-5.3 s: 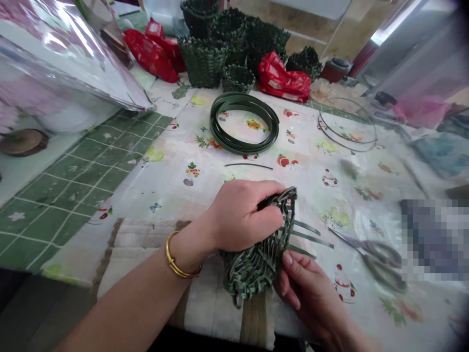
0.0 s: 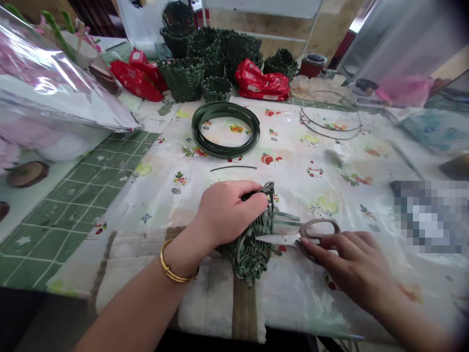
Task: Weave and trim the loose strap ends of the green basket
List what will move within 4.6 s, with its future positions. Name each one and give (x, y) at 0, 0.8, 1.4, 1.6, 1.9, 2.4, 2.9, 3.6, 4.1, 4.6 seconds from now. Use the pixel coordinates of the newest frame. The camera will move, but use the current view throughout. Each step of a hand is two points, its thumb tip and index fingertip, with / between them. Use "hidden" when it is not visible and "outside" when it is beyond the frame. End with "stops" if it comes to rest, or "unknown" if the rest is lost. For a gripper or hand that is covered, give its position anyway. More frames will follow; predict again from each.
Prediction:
green woven basket with loose strap ends: (251, 240) (246, 239) (244, 240) (245, 239) (247, 243) (243, 249) (245, 244) (249, 245) (249, 242) (249, 248)
scissors with gray-brown handles: (304, 240) (318, 236) (322, 235) (321, 234) (319, 235) (308, 235) (326, 240) (303, 249) (311, 252) (335, 261)
left hand: (259, 194)/(265, 202) (252, 193)/(263, 193) (250, 193)/(261, 189) (250, 193)/(263, 192) (255, 198)/(264, 198) (259, 205)/(266, 206) (258, 198)/(263, 207) (261, 197)/(264, 201) (262, 198)/(266, 196) (247, 197)/(258, 198)
right hand: (323, 250)/(301, 242) (287, 267)/(283, 249) (276, 248)/(272, 249) (275, 248)/(271, 249) (274, 251)/(271, 246) (355, 216)/(349, 189) (345, 229)/(356, 203) (315, 241)/(307, 213) (330, 244)/(339, 226) (364, 260)/(369, 242)

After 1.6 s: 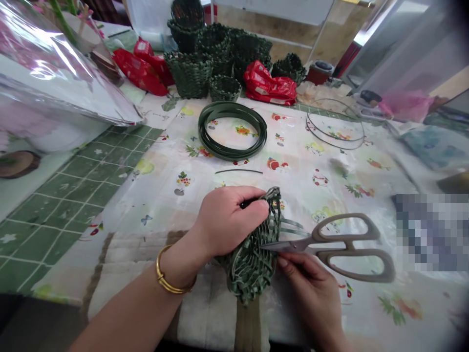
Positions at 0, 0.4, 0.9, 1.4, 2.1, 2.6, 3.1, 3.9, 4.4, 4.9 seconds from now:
green woven basket with loose strap ends: (253, 248) (255, 254) (253, 261) (255, 256) (259, 257) (259, 253) (260, 261) (290, 305) (288, 306) (285, 309)
scissors with gray-brown handles: (331, 247) (329, 249) (324, 251) (340, 256) (323, 268) (322, 266) (345, 277) (383, 314) hidden hidden
left hand: (263, 202)/(275, 200) (268, 207)/(275, 207) (272, 215)/(277, 216) (270, 208)/(273, 217) (275, 207)/(274, 211) (275, 208)/(277, 205) (258, 206)/(269, 207) (310, 244)/(299, 255) (314, 245)/(302, 246) (307, 245)/(305, 250)
right hand: (282, 259)/(277, 260) (281, 261)/(278, 257) (366, 231)/(361, 203) (365, 248)/(372, 219) (336, 261)/(327, 230) (344, 260)/(350, 240) (377, 279)/(380, 259) (411, 298)/(413, 273) unknown

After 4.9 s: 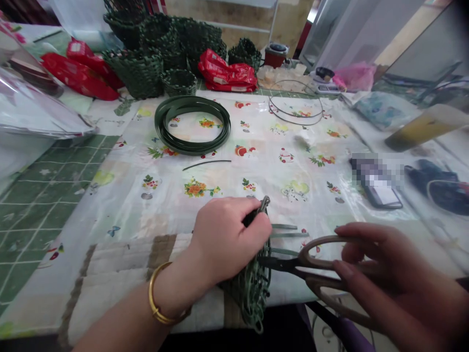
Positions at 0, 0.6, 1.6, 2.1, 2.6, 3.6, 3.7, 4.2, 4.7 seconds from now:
green woven basket with loose strap ends: (248, 274) (239, 257) (240, 268) (239, 267) (222, 252) (214, 251) (214, 251) (220, 253) (223, 261)
scissors with gray-brown handles: hidden (309, 272) (325, 285) (313, 294) (303, 302) (335, 229) (326, 221) (296, 203) (296, 203)
left hand: (262, 214)/(265, 220) (239, 202)/(249, 197) (247, 211)/(256, 203) (245, 210)/(256, 203) (225, 199)/(234, 194) (224, 200)/(245, 197) (224, 198)/(243, 195) (225, 201)/(243, 203) (227, 205)/(240, 216)

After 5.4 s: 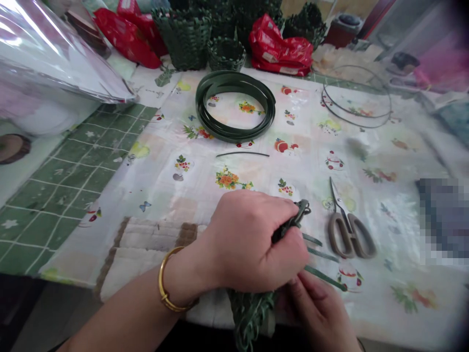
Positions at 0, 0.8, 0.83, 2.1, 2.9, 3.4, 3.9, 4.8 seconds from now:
green woven basket with loose strap ends: (258, 288) (258, 238) (257, 238) (250, 234) (255, 245) (256, 252) (256, 250) (249, 239)
left hand: (296, 233)/(298, 240) (265, 186)/(287, 178) (265, 186)/(287, 177) (254, 185)/(280, 173) (265, 200)/(289, 186) (268, 203)/(292, 189) (275, 214)/(297, 196) (262, 197)/(293, 179)
right hand: (283, 272)/(285, 303) (304, 254)/(297, 250) (302, 254)/(296, 251) (296, 256)/(288, 239) (291, 253)/(287, 292) (283, 254)/(283, 285) (276, 240)/(278, 266) (289, 252)/(286, 288)

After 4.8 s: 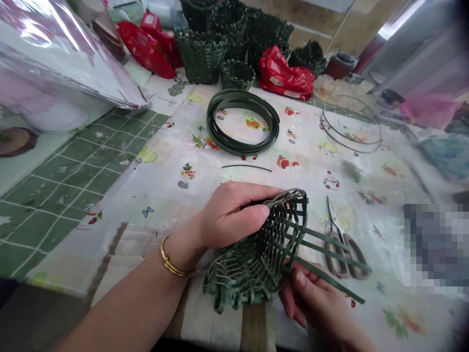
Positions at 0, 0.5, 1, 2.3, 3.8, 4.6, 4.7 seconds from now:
green woven basket with loose strap ends: (255, 254) (258, 256) (260, 256) (267, 256) (260, 253) (267, 252) (268, 250)
left hand: (274, 215)/(302, 200) (278, 218)/(300, 198) (276, 216)/(303, 203) (292, 228)/(305, 207) (278, 214)/(309, 200) (288, 219)/(308, 201) (286, 214)/(306, 202)
right hand: (291, 270)/(286, 306) (283, 262)/(294, 300) (292, 261)/(289, 297) (284, 247)/(287, 273) (287, 265)/(288, 294) (285, 251)/(292, 276) (284, 245)/(292, 270)

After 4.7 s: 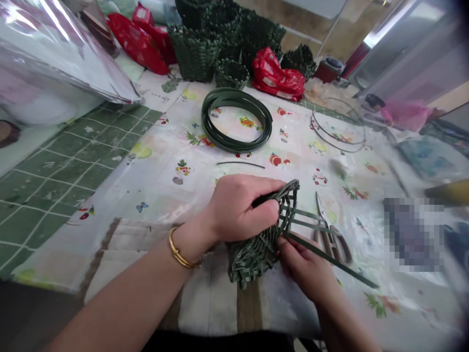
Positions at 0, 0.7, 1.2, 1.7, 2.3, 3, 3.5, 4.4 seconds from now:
green woven basket with loose strap ends: (260, 240) (254, 234) (267, 221) (280, 207) (305, 188) (326, 189) (325, 191) (317, 195)
left hand: (276, 204)/(295, 194) (263, 193)/(285, 185) unknown
right hand: (275, 236)/(283, 259) (279, 240)/(282, 263) (306, 219)/(333, 184) (340, 207)/(404, 180) (373, 212)/(372, 200) (339, 218)/(373, 192) (339, 221)/(383, 197) (327, 236)/(368, 222)

